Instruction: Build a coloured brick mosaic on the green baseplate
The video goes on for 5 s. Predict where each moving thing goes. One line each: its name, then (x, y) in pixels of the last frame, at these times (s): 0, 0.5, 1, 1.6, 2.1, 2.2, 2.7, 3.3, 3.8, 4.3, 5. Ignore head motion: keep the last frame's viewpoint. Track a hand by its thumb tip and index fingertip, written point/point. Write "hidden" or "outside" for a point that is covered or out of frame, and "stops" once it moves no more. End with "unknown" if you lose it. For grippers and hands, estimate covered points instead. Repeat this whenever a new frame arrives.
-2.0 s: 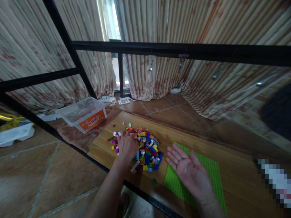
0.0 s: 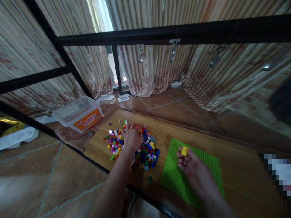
yellow brick: (185, 151) (187, 152) (188, 152) (188, 155) (187, 154) (184, 156) (165, 163) (177, 159) (187, 156) (194, 161) (210, 163)
wide yellow brick: hidden hidden (177, 150) (177, 153) (175, 149) (170, 144) (154, 132) (146, 129) (164, 137) (181, 154) (168, 150)
left hand: (140, 133)/(142, 129) (147, 130)/(147, 131) (181, 149)/(180, 149) (184, 153)/(182, 153) (181, 148)/(179, 149) (175, 142)/(173, 142) (158, 130)/(156, 130) (148, 126)/(147, 126) (170, 140)/(168, 136) (182, 156)/(187, 151) (169, 146)/(172, 151)
right hand: (187, 148)/(180, 149) (189, 149)/(183, 148) (183, 150)/(180, 148) (180, 151)/(178, 153) (180, 151)/(177, 151) (177, 152)/(175, 152) (159, 162)/(156, 161) (152, 170)/(145, 171) (181, 155)/(182, 146) (194, 164)/(188, 152) (207, 164)/(201, 162)

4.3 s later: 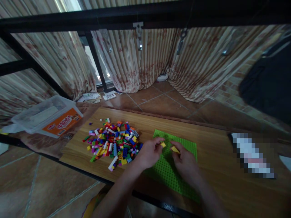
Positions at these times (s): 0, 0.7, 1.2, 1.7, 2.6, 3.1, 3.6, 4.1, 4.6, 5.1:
yellow brick: (175, 150) (189, 150) (189, 149) (189, 149) (183, 145) (168, 143) (164, 144) (168, 141) (170, 142) (167, 142)
wide yellow brick: (163, 145) (149, 143) (146, 146) (148, 148) (147, 152) stops
dark blue brick: hidden hidden hidden hidden hidden (146, 135) (157, 139) (161, 136) (163, 139) (161, 139)
small lime green brick: hidden hidden hidden hidden hidden (145, 139) hidden hidden hidden (154, 136)
left hand: (163, 147)/(168, 142) (149, 139)/(152, 144) (148, 150)/(153, 150) (149, 150)/(154, 146) (125, 130)/(128, 124) (145, 136)/(148, 131) (156, 142)/(160, 138) (162, 141)/(160, 138) (164, 142)/(164, 140) (154, 135)/(156, 133)
right hand: (175, 152)/(170, 142) (187, 150)/(182, 149) (187, 150)/(183, 148) (187, 150)/(183, 148) (180, 146)/(178, 139) (166, 144)/(164, 140) (157, 143)/(157, 143) (162, 139)/(160, 141) (163, 138)/(162, 145) (162, 139)/(160, 145)

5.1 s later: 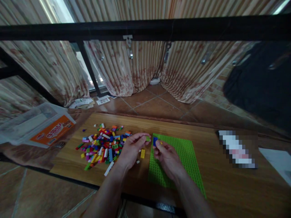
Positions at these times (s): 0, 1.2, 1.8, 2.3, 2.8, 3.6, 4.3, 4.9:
yellow brick: (161, 143) (150, 146) (143, 160) (149, 153) (146, 156) (142, 160) (147, 156) (141, 155)
dark blue brick: (155, 141) (139, 144) stops
small lilac brick: hidden hidden hidden (137, 147) (138, 150) (129, 146) hidden hidden
left hand: (149, 138)/(150, 136) (116, 138)/(120, 135) (115, 136)/(118, 132) (136, 146)/(140, 146) (137, 151)/(141, 149) (130, 149)/(132, 147) (132, 145)/(135, 142) (127, 139)/(130, 139)
right hand: (156, 141)/(155, 146) (144, 146)/(144, 144) (133, 159)/(135, 156) (137, 151)/(138, 145) (135, 155)/(134, 152) (135, 158)/(132, 153) (137, 154)/(135, 151) (132, 152)/(134, 150)

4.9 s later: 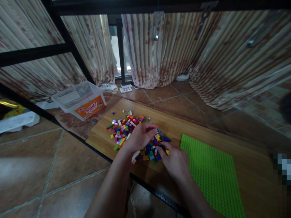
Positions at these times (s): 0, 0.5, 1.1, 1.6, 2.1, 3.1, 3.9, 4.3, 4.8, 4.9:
yellow brick: (168, 152) (177, 150) (180, 152) (171, 153) (183, 149) (187, 144) (177, 155) (187, 151) (212, 149) (215, 149)
small lilac brick: hidden (161, 140) (165, 147) hidden hidden hidden hidden hidden hidden hidden
small red brick: hidden (164, 140) (169, 144) (162, 145) hidden hidden hidden hidden hidden hidden
left hand: (159, 132)/(161, 132) (164, 134)/(163, 142) (173, 144)/(171, 144) (161, 138)/(161, 137) (161, 139)/(162, 137) (153, 132)/(159, 132) (144, 128)/(150, 127) (181, 147)/(179, 149) (190, 158)/(197, 156) (191, 158)/(200, 155)
right hand: (159, 146)/(159, 144) (166, 143)/(163, 139) (167, 146)/(164, 143) (162, 148)/(159, 144) (171, 142)/(171, 139) (180, 142)/(178, 139) (166, 155)/(165, 152) (171, 151)/(171, 144) (209, 148)/(208, 144) (213, 148)/(211, 145)

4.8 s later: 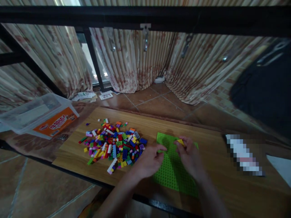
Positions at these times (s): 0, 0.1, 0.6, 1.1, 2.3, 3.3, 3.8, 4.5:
yellow brick: (180, 142) (182, 142) (183, 140) (185, 143) (185, 144) (179, 146) (175, 145) (172, 150)
left hand: (163, 155)/(169, 152) (164, 155)/(171, 150) (167, 150)/(173, 151) (169, 146)/(170, 148) (167, 149)/(173, 148) (165, 146)/(168, 140) (166, 149)/(169, 141) (163, 148)/(165, 141)
right hand: (177, 142)/(178, 138) (180, 141)/(180, 139) (181, 140)/(180, 136) (184, 144)/(180, 139) (186, 146)/(181, 143) (181, 148)/(178, 147) (179, 147)/(173, 144) (175, 152)/(170, 149)

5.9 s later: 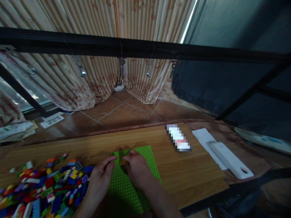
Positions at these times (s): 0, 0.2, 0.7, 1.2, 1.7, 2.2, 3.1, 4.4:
yellow brick: (123, 162) (123, 162) (124, 162) (125, 163) (124, 163) (123, 163) (127, 168) (128, 166)
left hand: (114, 161)/(117, 158) (115, 161)/(117, 158) (114, 163)/(118, 159) (113, 170)/(120, 166) (115, 169)/(120, 167) (115, 169)/(121, 167) (116, 170)/(120, 167) (124, 168)/(127, 167)
right hand: (126, 163)/(123, 167) (126, 164)/(123, 165) (127, 163)/(125, 165) (127, 163)/(125, 164) (127, 163)/(126, 164) (126, 163)/(124, 165) (130, 168)/(128, 170) (129, 168)/(126, 169)

